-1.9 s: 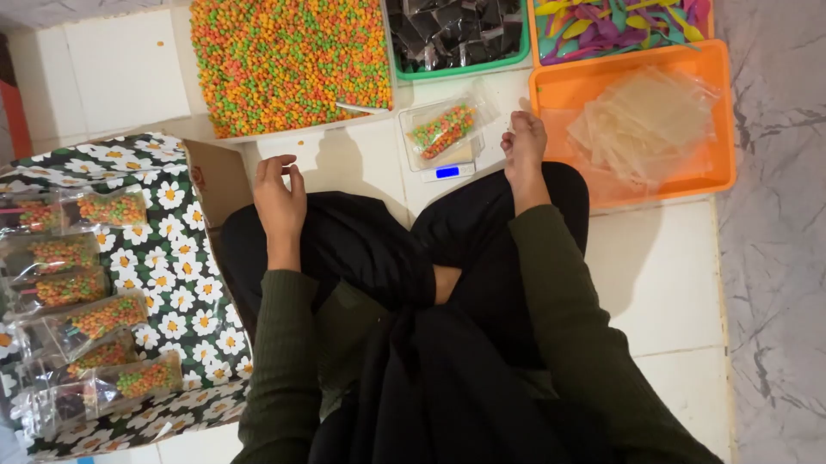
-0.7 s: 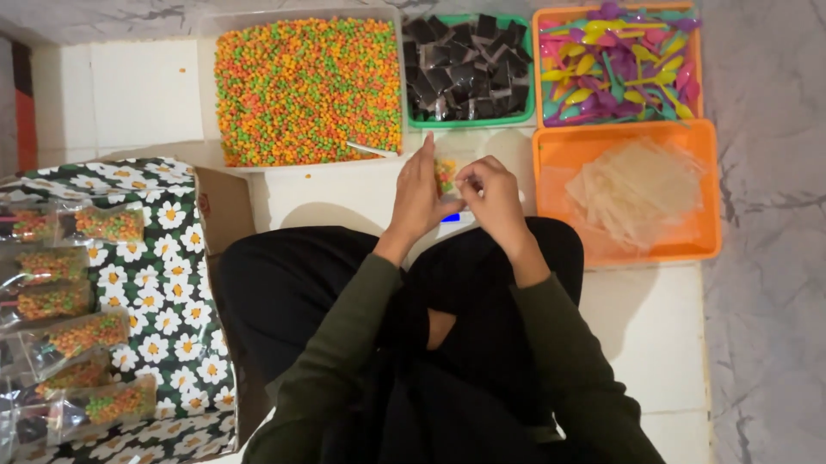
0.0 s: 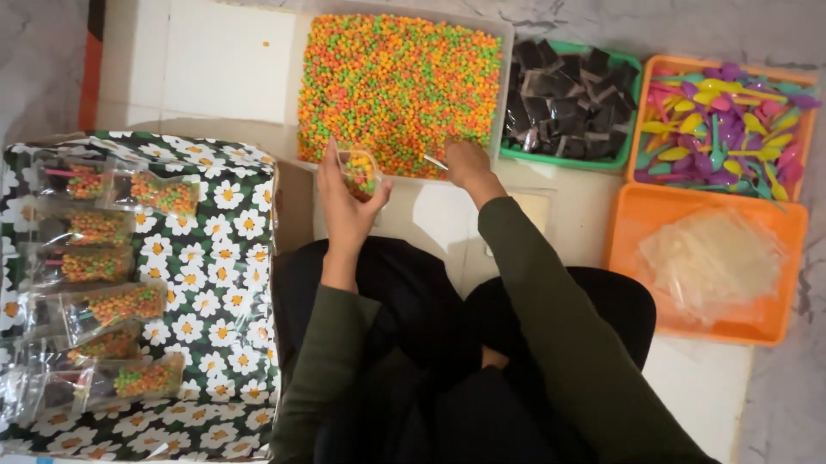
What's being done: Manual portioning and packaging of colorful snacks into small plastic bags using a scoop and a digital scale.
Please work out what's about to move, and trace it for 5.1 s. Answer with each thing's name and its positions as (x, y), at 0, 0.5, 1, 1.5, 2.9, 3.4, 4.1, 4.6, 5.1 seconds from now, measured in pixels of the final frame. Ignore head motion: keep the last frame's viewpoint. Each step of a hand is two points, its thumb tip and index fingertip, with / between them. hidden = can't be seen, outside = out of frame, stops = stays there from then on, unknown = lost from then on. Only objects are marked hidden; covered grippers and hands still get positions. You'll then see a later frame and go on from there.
clear bag of colorful snacks: (359, 171) (376, 163) (426, 119) (407, 119) (502, 174) (529, 188) (523, 208) stops
metal spoon: (435, 162) (447, 140) (463, 112) (496, 96) hidden hidden (496, 141) stops
left hand: (393, 180)/(331, 137) (409, 185)/(348, 128) (438, 141)/(403, 85) (433, 134)/(388, 86) (483, 170)/(492, 167) (487, 188)/(485, 162) (430, 230)/(435, 220) (474, 223)/(475, 200) (477, 225)/(476, 197)
right hand: (448, 168)/(449, 151) (476, 151)/(469, 142) (505, 118)/(493, 111) (536, 112)/(531, 105) (531, 181)/(533, 178) (576, 195)/(578, 190) (551, 218)/(554, 216) (581, 216)/(587, 210) (580, 215)/(585, 206)

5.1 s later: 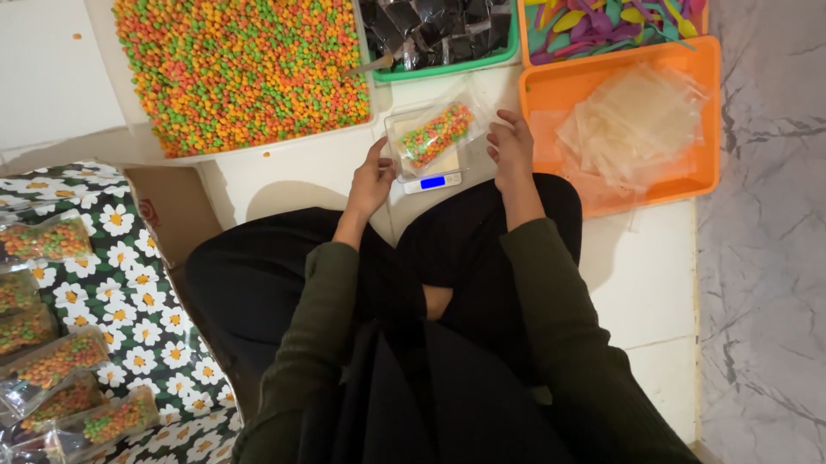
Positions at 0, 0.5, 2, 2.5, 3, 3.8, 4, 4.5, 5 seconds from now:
clear bag of colorful snacks: (436, 134) (436, 134) (435, 128) (375, 154) (321, 131) (320, 132) (323, 126) (360, 125) (431, 126)
left hand: (393, 170)/(384, 139) (351, 184)/(340, 165) (356, 181)/(343, 153) (402, 172)/(344, 121) (316, 117)/(320, 123) (312, 118)/(321, 126) (343, 125)/(291, 111) (388, 137)/(328, 92) (383, 171)/(339, 123)
right hand: (494, 126)/(499, 113) (496, 126)/(504, 117) (474, 122)/(474, 117) (396, 137)/(391, 124) (462, 142)/(461, 125) (443, 139)/(439, 127) (426, 132)/(425, 117) (406, 122)/(396, 101) (477, 119)/(475, 110)

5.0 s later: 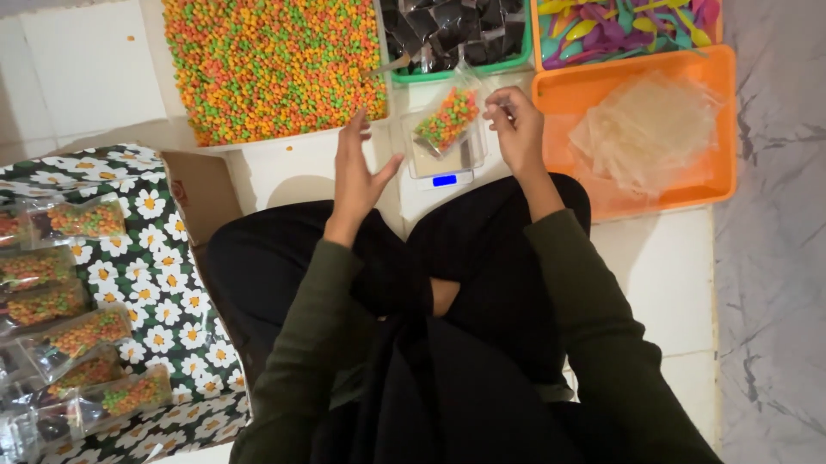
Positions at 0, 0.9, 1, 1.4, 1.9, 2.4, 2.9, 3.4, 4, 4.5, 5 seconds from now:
clear bag of colorful snacks: (448, 117) (449, 134) (449, 134) (449, 134) (443, 142) (417, 143) (408, 150) (413, 142) (341, 136) (341, 135) (359, 110)
left hand: (401, 157)/(362, 109) (374, 170)/(354, 145) (374, 170)/(354, 144) (382, 168)/(370, 142) (438, 137)/(423, 104) (398, 118)/(408, 122) (393, 114)/(404, 121) (434, 160)/(383, 93) (367, 126)/(329, 112) (349, 111)/(339, 116) (394, 124)/(305, 75)
right hand: (492, 111)/(490, 102) (512, 119)/(528, 99) (513, 120)/(527, 100) (496, 134)/(497, 112) (480, 118)/(475, 116) (445, 139)/(433, 119) (435, 146)/(426, 129) (433, 153)/(423, 142) (460, 131)/(466, 103) (471, 133)/(475, 108) (390, 120)/(391, 93)

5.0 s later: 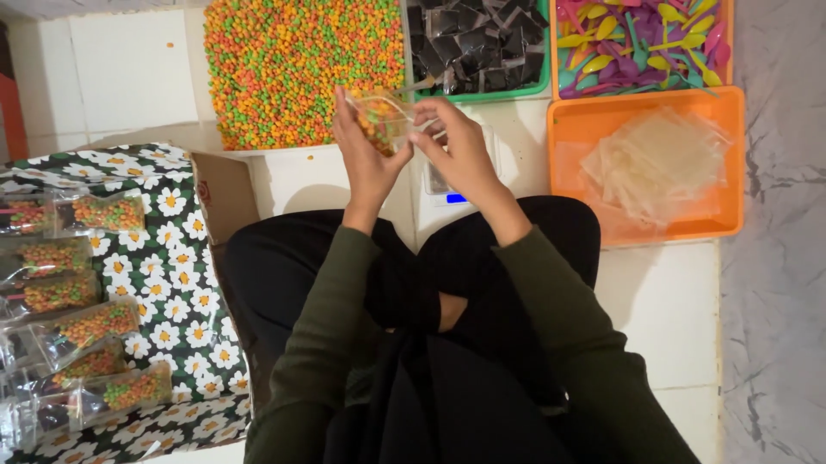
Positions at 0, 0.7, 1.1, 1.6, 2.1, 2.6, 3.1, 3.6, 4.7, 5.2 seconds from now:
clear bag of colorful snacks: (382, 122) (459, 133) (456, 153) (456, 153) (456, 153) (465, 153) (461, 155) (461, 155) (450, 141) (388, 155)
left hand: (414, 137)/(334, 87) (369, 154)/(340, 112) (356, 180)/(342, 154) (352, 183)/(339, 158) (351, 185)/(341, 161) (384, 187)/(381, 168) (380, 191)/(377, 175) (384, 190)/(380, 175) (435, 131)/(436, 104) (417, 172)/(357, 115)
right hand: (412, 134)/(415, 109) (509, 123)/(510, 122) (504, 139)/(503, 141) (526, 137)/(529, 139) (506, 144)/(510, 132) (513, 151)/(513, 146) (514, 143)/(524, 133) (512, 144)/(519, 135) (478, 129)/(475, 127) (485, 61)/(487, 47)

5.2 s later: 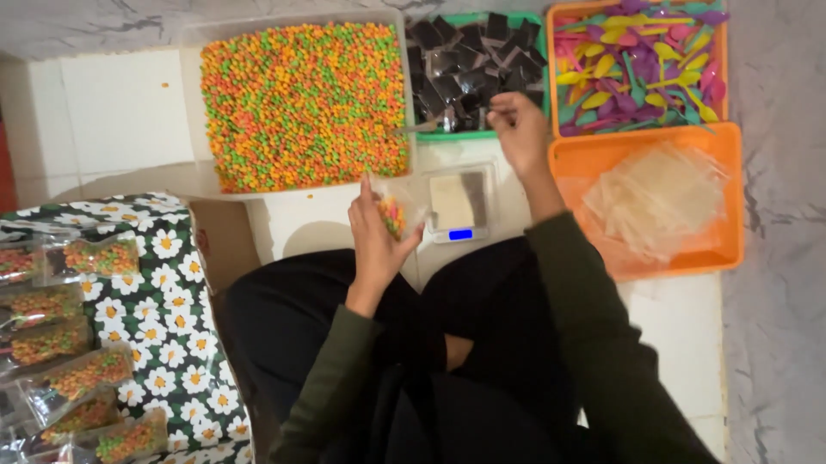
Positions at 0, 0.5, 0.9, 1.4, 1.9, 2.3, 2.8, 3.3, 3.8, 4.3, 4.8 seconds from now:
clear bag of colorful snacks: (394, 213) (381, 202) (413, 213) (430, 246) (428, 267) (422, 309) (412, 320) (407, 327) (375, 317) (370, 315) (362, 316)
dark sauce sachet: hidden hidden (449, 174) (435, 252) (433, 266) (428, 288) (417, 300) (411, 305) (373, 290) (368, 288) (356, 290)
left hand: (424, 228)/(363, 175) (406, 216)/(354, 172) (433, 235)/(384, 176) (442, 260)/(404, 211) (454, 272)/(395, 222) (413, 274)/(408, 264) (402, 287)/(401, 284) (413, 291)/(410, 283) (372, 279)/(370, 278) (358, 276)/(357, 276) (347, 279)/(344, 280)
right hand: (491, 115)/(493, 102) (490, 91)/(485, 94) (464, 178)/(468, 178) (449, 249)/(451, 245) (445, 270)/(438, 254) (442, 280)/(431, 261) (430, 288)/(423, 256) (421, 293)/(416, 290) (440, 240)/(431, 245) (448, 262)/(442, 248) (439, 263)/(434, 257)

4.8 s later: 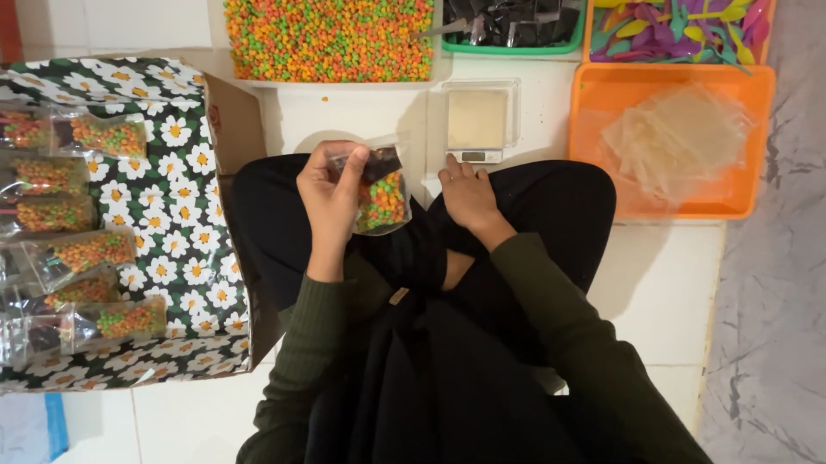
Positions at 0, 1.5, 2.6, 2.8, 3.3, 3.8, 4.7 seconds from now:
clear bag of colorful snacks: (381, 191) (391, 223) (67, 208) (94, 208) (97, 181) stops
dark sauce sachet: (377, 164) (392, 203) hidden hidden hidden hidden hidden
empty clear plastic bag: hidden hidden hidden hidden hidden (703, 113) (786, 132)
left hand: (368, 150)/(365, 152) (394, 192)/(388, 183) (93, 205)/(74, 219) (91, 218)/(70, 221) (75, 175)/(50, 168) (375, 159)/(376, 159) (389, 163)/(398, 152)
right hand: (450, 183)/(445, 180) (395, 189)/(399, 183) (651, 131)/(655, 119) (674, 137)/(675, 126) (682, 163)/(683, 152) (677, 141)/(706, 127) (799, 157)/outside

